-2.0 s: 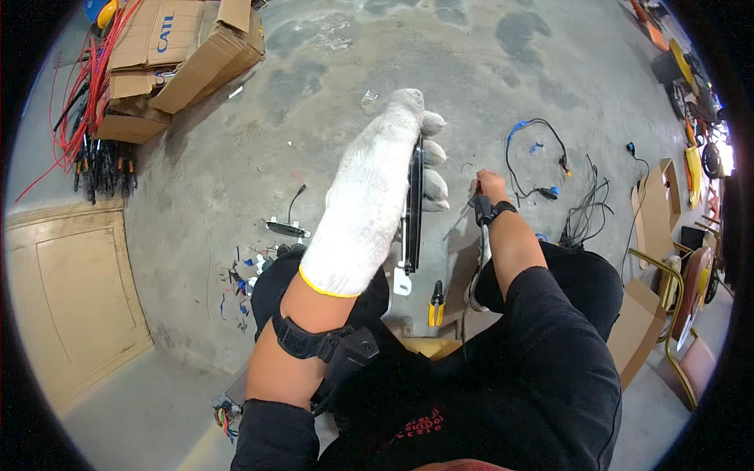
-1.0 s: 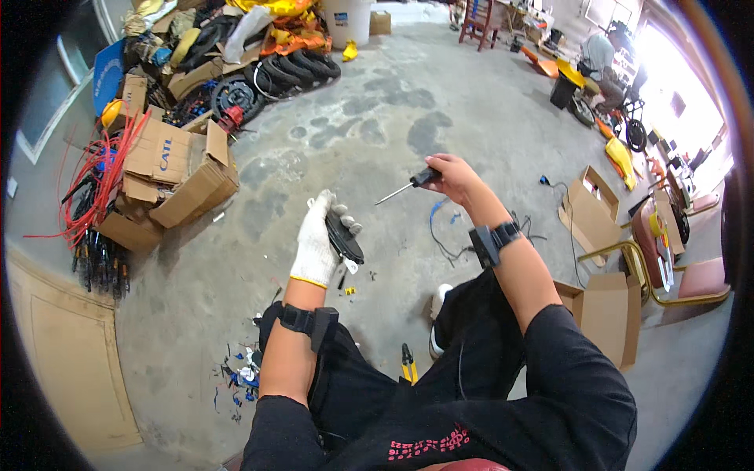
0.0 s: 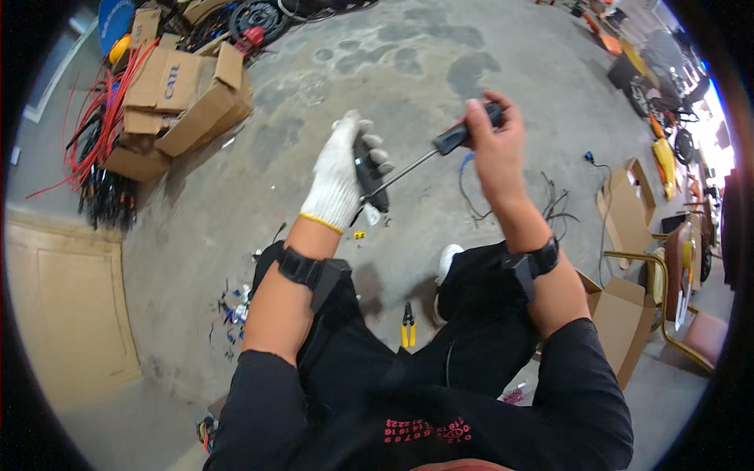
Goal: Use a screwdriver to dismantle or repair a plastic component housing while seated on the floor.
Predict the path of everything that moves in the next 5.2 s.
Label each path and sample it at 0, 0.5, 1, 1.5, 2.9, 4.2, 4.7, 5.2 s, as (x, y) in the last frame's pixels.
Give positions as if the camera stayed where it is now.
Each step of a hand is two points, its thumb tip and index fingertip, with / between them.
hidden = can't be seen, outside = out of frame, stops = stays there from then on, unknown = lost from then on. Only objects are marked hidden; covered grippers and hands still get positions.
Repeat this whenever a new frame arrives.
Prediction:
black plastic housing with metal bracket: (369, 173) (362, 181) (333, 184) (318, 188) (311, 183) (320, 193) stops
black and red screwdriver: (442, 145) (432, 152) (415, 171) (400, 178) stops
left hand: (352, 115)/(369, 129) (342, 120)/(358, 136) (309, 117)/(317, 133) (296, 127)/(302, 136) (284, 126)/(293, 133) (300, 124)/(306, 137) stops
right hand: (466, 106)/(476, 97) (464, 108)/(476, 97) (452, 125)/(451, 154) (444, 127)/(429, 148) (428, 149)/(426, 151) (437, 146)/(432, 130) (434, 138)/(430, 141) (449, 141)/(430, 128)

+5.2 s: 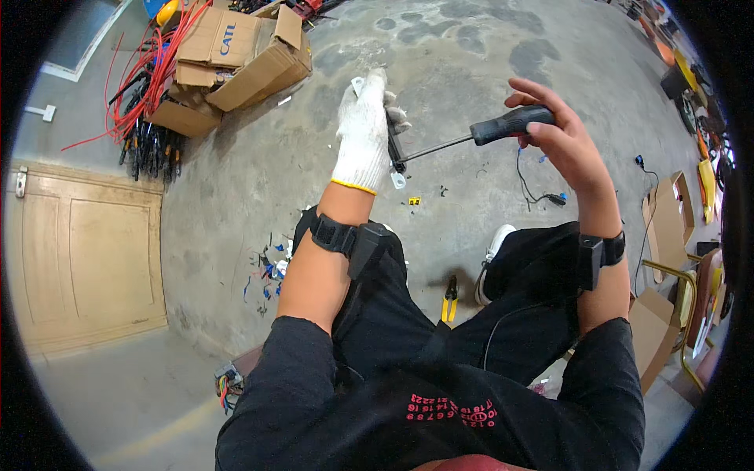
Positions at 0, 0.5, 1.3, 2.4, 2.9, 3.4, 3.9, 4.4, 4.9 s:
black plastic housing with metal bracket: (395, 142) (393, 143) (394, 142) (417, 137) (419, 143) (424, 145) (437, 160) (387, 154) (405, 153)
black and red screwdriver: (477, 134) (473, 138) (480, 133) (445, 169) (447, 173) (460, 155) (496, 201) (475, 238) (490, 211)
left hand: (378, 76)/(383, 87) (379, 77)/(382, 88) (376, 78)/(384, 88) (402, 74)/(406, 86) (416, 80)/(415, 92) (421, 81)/(419, 93) (429, 89)/(425, 102) (364, 86)/(368, 97) (386, 77)/(392, 92)
right hand: (528, 108)/(509, 95) (515, 115)/(505, 117) (521, 102)/(517, 99) (433, 177)/(429, 163) (430, 180)/(432, 168) (439, 162)/(440, 149) (497, 167)/(496, 168) (484, 209)/(480, 214) (499, 185)/(497, 189)

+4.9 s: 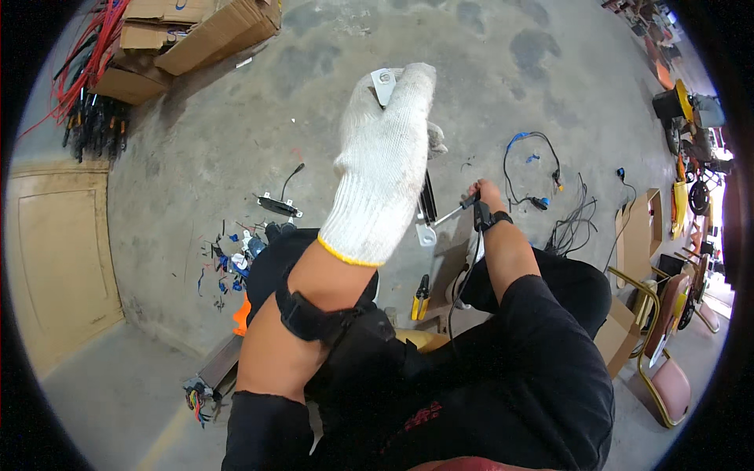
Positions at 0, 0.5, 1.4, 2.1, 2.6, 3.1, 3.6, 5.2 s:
black plastic housing with metal bracket: (426, 188) (401, 154) (450, 207) hidden hidden hidden (401, 132) (392, 154)
black and red screwdriver: (463, 205) (500, 146) hidden hidden (340, 204) (413, 189) (544, 169) (499, 178)
left hand: (418, 72)/(416, 92) (394, 63)/(399, 84) (448, 91)/(438, 103) (510, 104)/(491, 100) (516, 80)/(501, 71) (483, 34)/(475, 32) (366, 52)/(387, 67) (371, 58)/(388, 67)
right hand: (475, 179)/(472, 183) (524, 129)/(522, 126) (460, 179)/(462, 182) (460, 150)/(463, 153) (337, 212)/(337, 207) (501, 116)/(492, 110) (595, 136)/(583, 122) (550, 151)/(541, 145)

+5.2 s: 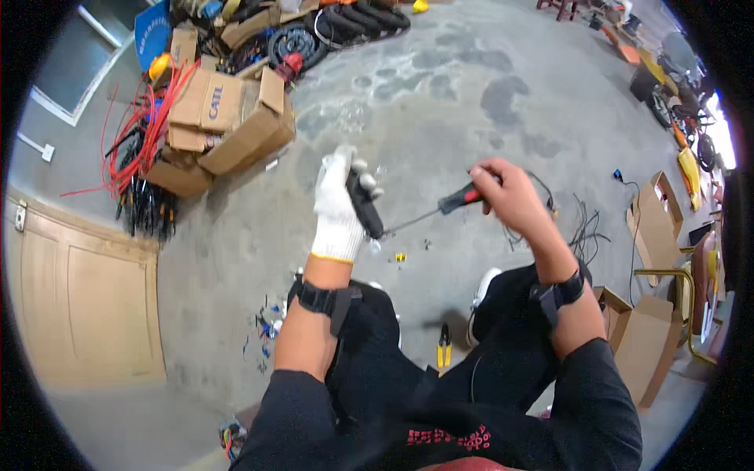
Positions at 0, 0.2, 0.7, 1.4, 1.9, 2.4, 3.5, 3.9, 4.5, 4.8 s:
right hand: (476, 170)/(476, 170) (472, 192)/(466, 151) (469, 188)/(463, 166) (462, 200)/(465, 194) (473, 177)/(471, 172) (470, 182)/(463, 157) (476, 186)/(467, 166) (474, 186)/(464, 165) (476, 184)/(464, 158) (476, 181)/(470, 148)

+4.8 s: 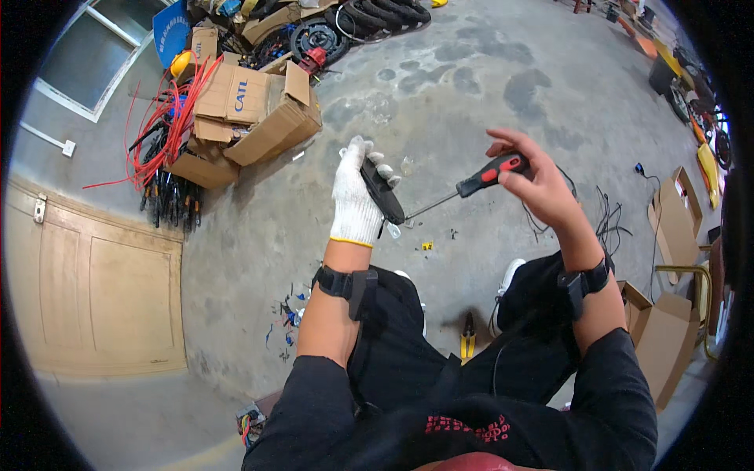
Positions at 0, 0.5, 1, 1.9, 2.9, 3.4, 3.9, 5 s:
black plastic housing with metal bracket: (382, 192) (380, 193) (379, 194) (385, 191) (394, 196) (395, 199) (404, 201) (390, 207)
black and red screwdriver: (464, 188) (462, 188) (464, 191) (492, 193) (442, 227) (442, 226) (441, 229) (484, 253)
left hand: (354, 141)/(368, 147) (354, 141)/(369, 148) (352, 142)/(368, 149) (355, 140)/(373, 147) (365, 143)/(384, 148) (371, 143)/(386, 150) (376, 142)/(388, 152) (372, 145)/(379, 156)
right hand: (497, 164)/(490, 133) (497, 157)/(490, 132) (493, 170)/(490, 158) (492, 153)/(501, 153) (423, 233)/(428, 225) (424, 233)/(427, 227) (430, 232)/(432, 224) (490, 223)/(487, 228)

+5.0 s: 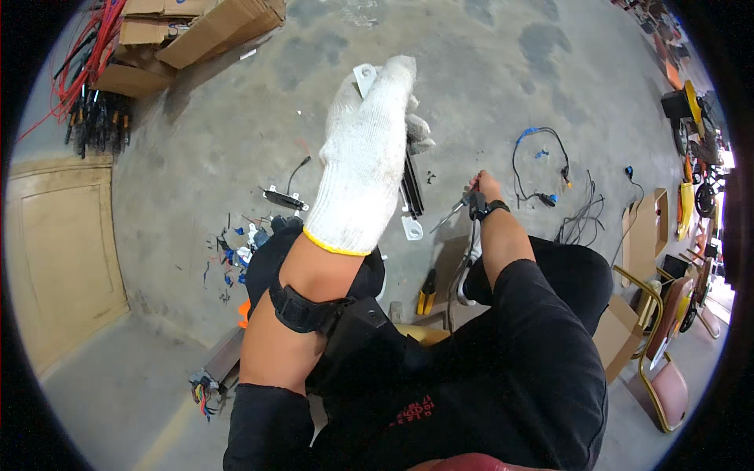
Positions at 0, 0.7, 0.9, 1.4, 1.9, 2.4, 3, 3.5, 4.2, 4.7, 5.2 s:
black plastic housing with metal bracket: (410, 177) (455, 125) (441, 128) (437, 155) (472, 158) (470, 150) (435, 148) (432, 148) (429, 149) stops
black and red screwdriver: (464, 201) (542, 126) (574, 116) (599, 157) (603, 175) (606, 188) (532, 147) (536, 149) (523, 148) (532, 149) (538, 162)
left hand: (404, 68)/(406, 85) (400, 37)/(445, 59) (376, 43)/(448, 64) (368, 59)/(462, 86) (459, 66)/(495, 98) (458, 64)/(494, 96) (447, 58)/(436, 72) (433, 55)/(440, 77) (430, 54)/(435, 75) (425, 52)/(431, 73) (425, 53)/(428, 73)
right hand: (478, 170)/(474, 176) (556, 102)/(555, 98) (617, 99)/(615, 81) (670, 153)/(659, 131) (668, 168)/(671, 149) (667, 186)/(678, 164) (594, 135)/(576, 152) (590, 151)/(583, 129) (566, 149)/(561, 130) (579, 156)/(575, 133) (594, 162)/(589, 130)

